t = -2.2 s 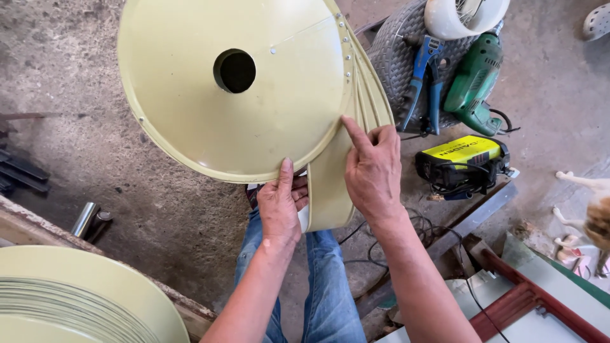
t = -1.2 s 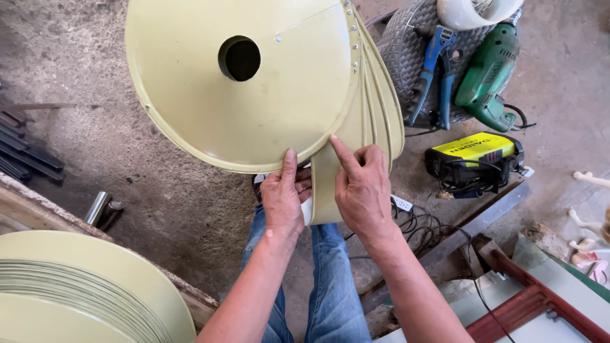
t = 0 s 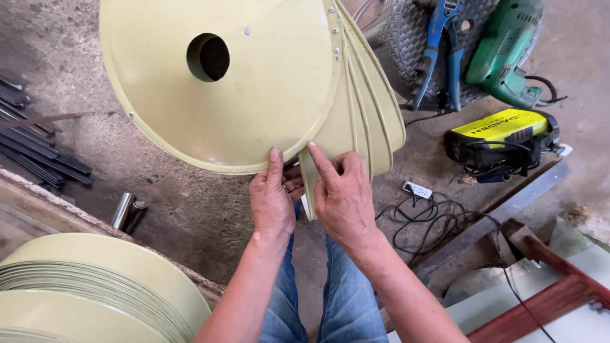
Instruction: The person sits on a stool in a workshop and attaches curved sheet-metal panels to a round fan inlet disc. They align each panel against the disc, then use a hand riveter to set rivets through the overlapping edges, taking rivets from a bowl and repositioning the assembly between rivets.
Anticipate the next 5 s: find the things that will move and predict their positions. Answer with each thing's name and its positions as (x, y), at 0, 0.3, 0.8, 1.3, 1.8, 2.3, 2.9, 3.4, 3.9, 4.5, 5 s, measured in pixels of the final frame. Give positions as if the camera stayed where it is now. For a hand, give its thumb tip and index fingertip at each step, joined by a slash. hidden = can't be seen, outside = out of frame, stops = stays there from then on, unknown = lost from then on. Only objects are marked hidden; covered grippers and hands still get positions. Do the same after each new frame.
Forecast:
pale green round metal disc with riveted curved panels: (238, 74) (241, 77) (244, 79) (240, 75) (236, 83) (234, 89) stops
left hand: (273, 153)/(294, 154) (273, 155)/(294, 154) (276, 156)/(297, 155) (276, 159)/(295, 161) (271, 167)/(289, 170) (269, 172)/(287, 179) (266, 172)/(285, 178) (265, 169)/(285, 176) (264, 165)/(283, 172) (262, 163)/(283, 168) (265, 161)/(285, 167)
right hand: (324, 180)/(312, 141) (327, 181)/(319, 142) (329, 181)/(323, 144) (366, 118)/(355, 86) (359, 112)/(348, 79) (356, 112)/(343, 81) (351, 133)/(334, 102) (348, 146)/(328, 117) (347, 159)/(325, 116) (343, 168)/(315, 131) (334, 175)/(307, 140)

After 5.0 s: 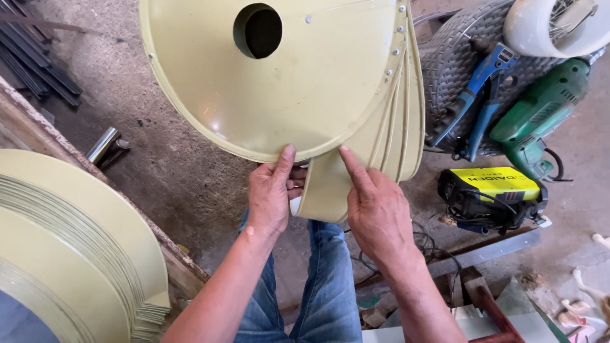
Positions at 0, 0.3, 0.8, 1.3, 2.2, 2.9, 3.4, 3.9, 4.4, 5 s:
pale green round metal disc with riveted curved panels: (283, 59) (287, 62) (284, 62) (274, 56) (272, 50) (278, 49) (283, 43) (282, 43) (285, 45) (289, 46)
left hand: (288, 149)/(304, 161) (291, 150)/(308, 161) (293, 150)/(308, 166) (286, 144)/(301, 158) (289, 143)/(301, 154) (293, 144)/(306, 152) (299, 144)/(309, 156) (298, 146)/(304, 160) (301, 148)/(306, 158) (302, 149)/(307, 160)
right hand: (354, 190)/(342, 146) (347, 195)/(332, 153) (320, 204)/(315, 165) (303, 193)/(369, 175) (309, 184)/(370, 167) (310, 182)/(372, 166) (326, 182)/(382, 166) (379, 183)/(393, 179) (374, 175)/(373, 169) (374, 176)/(375, 171)

